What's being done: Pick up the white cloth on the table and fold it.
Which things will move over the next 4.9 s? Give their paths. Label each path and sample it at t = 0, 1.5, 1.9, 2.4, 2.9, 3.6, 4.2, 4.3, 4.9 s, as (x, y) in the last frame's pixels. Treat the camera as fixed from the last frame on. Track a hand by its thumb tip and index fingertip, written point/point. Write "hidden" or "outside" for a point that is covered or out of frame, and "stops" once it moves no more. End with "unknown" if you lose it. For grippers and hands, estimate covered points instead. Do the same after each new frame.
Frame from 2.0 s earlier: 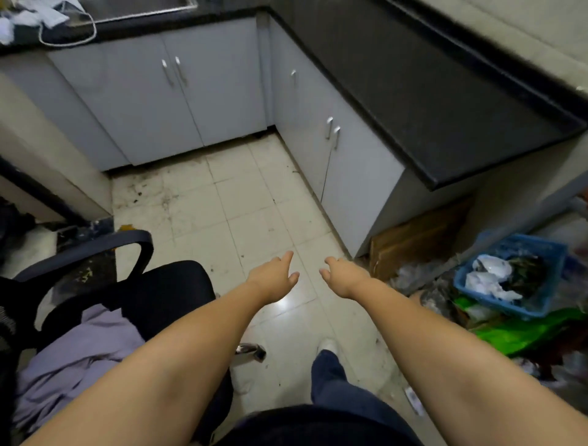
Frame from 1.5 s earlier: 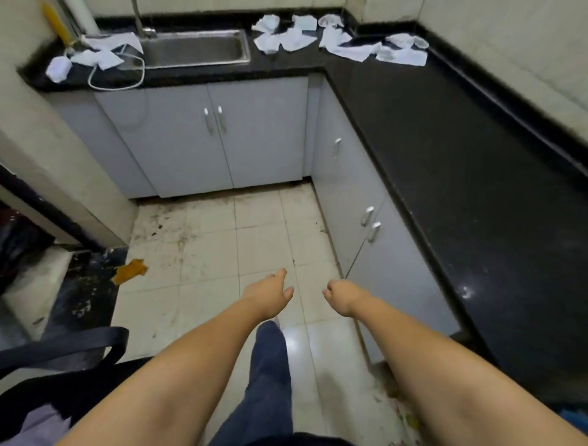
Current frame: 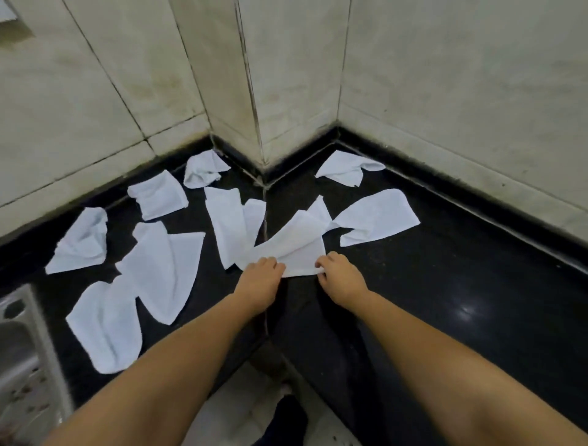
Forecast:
white cloth: (294, 245) (425, 397) (412, 347) (400, 334) (395, 277) (372, 335) (353, 299) (352, 301) (466, 397)
left hand: (273, 277)/(280, 266) (346, 338)/(343, 351) (352, 302)/(344, 301) (346, 344)/(324, 322) (354, 237)/(354, 243) (338, 320)/(333, 323) (329, 287)/(314, 282) (330, 294)/(316, 289) (403, 327)/(393, 310)
right hand: (320, 270)/(317, 263) (457, 384)/(452, 384) (457, 333)/(455, 333) (345, 305)/(346, 289) (403, 221)/(401, 221) (384, 329)/(379, 327) (372, 292)/(386, 289) (371, 298)/(384, 296) (463, 348)/(463, 340)

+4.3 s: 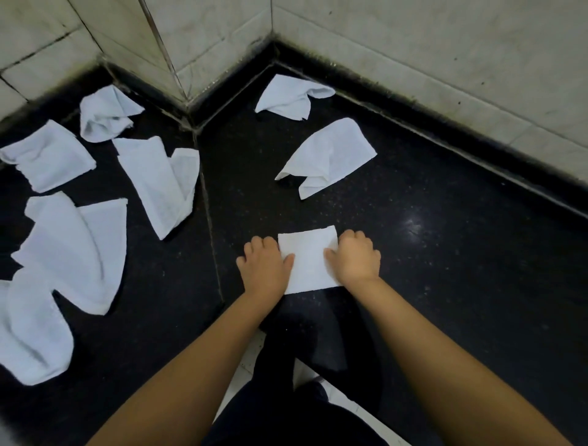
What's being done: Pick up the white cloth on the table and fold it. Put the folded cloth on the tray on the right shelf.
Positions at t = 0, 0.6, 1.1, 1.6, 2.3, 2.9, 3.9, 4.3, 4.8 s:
white cloth: (310, 260) (415, 324) outside hidden hidden hidden hidden hidden hidden
left hand: (288, 248)/(272, 245) (365, 275)/(354, 257) outside outside unknown
right hand: (331, 245)/(344, 240) (424, 288)/(425, 280) outside unknown

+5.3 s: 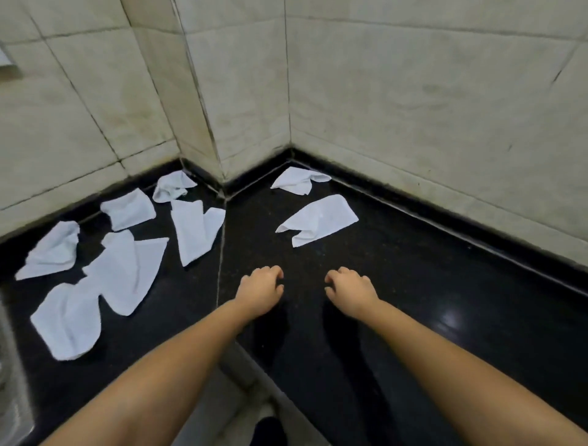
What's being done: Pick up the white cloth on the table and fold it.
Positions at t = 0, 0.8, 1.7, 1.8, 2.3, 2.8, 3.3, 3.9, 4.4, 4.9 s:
white cloth: (321, 219) (319, 211) (317, 323) (320, 320) (319, 315) (306, 311) (288, 240) (287, 286) (292, 288) (294, 277)
left hand: (282, 282)/(281, 274) (286, 207)/(290, 210) (264, 317)/(258, 322) (272, 296)/(265, 300) (278, 287)/(270, 275) (269, 298)/(267, 292) (261, 240)/(261, 242) (266, 275)/(265, 278) (273, 260)/(267, 257) (278, 262)/(275, 262)
right hand: (326, 284)/(327, 278) (333, 215)/(329, 216) (365, 343)/(366, 346) (368, 322)/(369, 324) (354, 295)/(358, 277) (279, 275)/(282, 272) (304, 237)/(299, 237) (303, 276)/(300, 275) (310, 266)/(323, 266) (310, 270)/(315, 270)

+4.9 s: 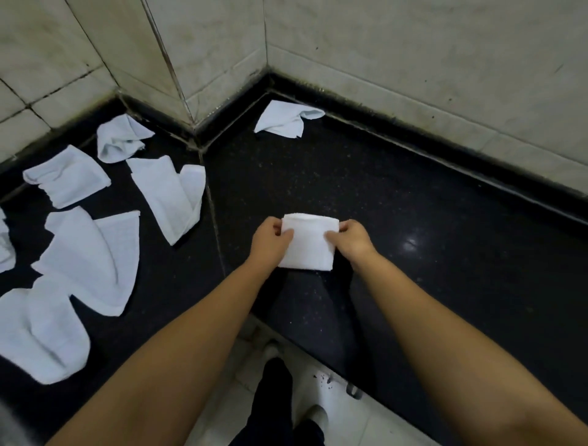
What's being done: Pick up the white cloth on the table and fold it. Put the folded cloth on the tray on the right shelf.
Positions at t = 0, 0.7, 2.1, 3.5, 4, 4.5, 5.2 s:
white cloth: (308, 242) (519, 423) hidden hidden hidden hidden hidden
left hand: (291, 229)/(287, 229) (491, 386)/(496, 378) unknown
right hand: (329, 234)/(331, 232) outside unknown

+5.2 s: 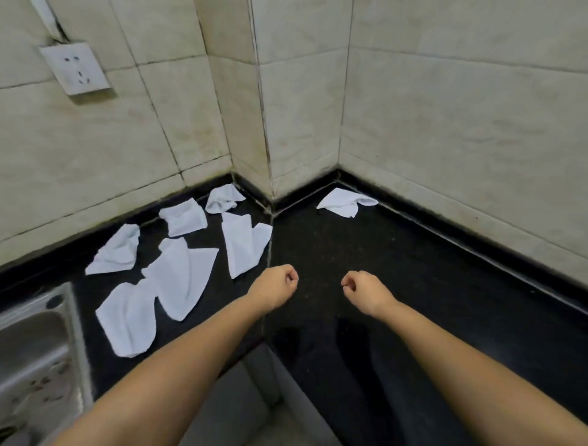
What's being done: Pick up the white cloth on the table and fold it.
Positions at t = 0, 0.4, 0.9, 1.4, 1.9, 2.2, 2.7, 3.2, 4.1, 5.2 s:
white cloth: (344, 202) (344, 202) (344, 200) (338, 198) (322, 237) (331, 221) (318, 303) (328, 299) (316, 260) (315, 285)
left hand: (292, 280)/(296, 283) (315, 228)/(317, 230) (326, 206)/(326, 206) (306, 187)/(310, 184) (286, 212)/(296, 200) (297, 187)/(294, 198) (276, 316)/(279, 318) (298, 270)/(292, 277) (294, 242)/(293, 247) (305, 265)/(305, 267)
right hand: (345, 285)/(342, 285) (355, 234)/(352, 236) (350, 211)/(351, 215) (378, 184)/(374, 185) (374, 198)/(376, 217) (393, 201)/(387, 202) (363, 347)/(363, 350) (376, 292)/(372, 295) (316, 227)/(315, 229) (334, 271)/(336, 270)

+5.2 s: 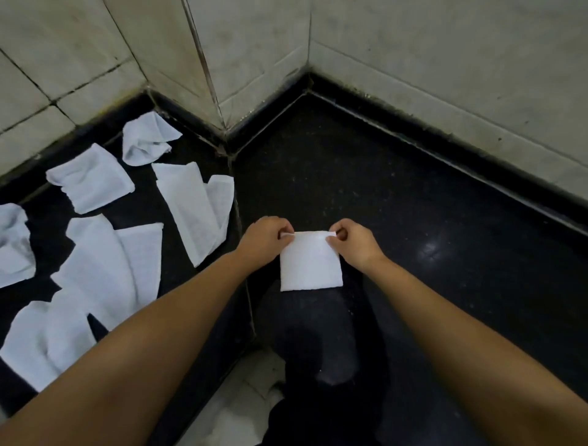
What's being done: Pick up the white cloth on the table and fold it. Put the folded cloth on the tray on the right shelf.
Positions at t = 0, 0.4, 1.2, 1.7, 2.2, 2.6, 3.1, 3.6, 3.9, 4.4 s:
white cloth: (311, 261) (309, 260) (451, 380) hidden hidden hidden hidden hidden hidden hidden
left hand: (291, 233)/(291, 234) (287, 250)/(270, 243) (405, 337)/(408, 317) outside unknown
right hand: (330, 235)/(331, 231) (326, 249)/(345, 241) (473, 363)/(471, 349) unknown

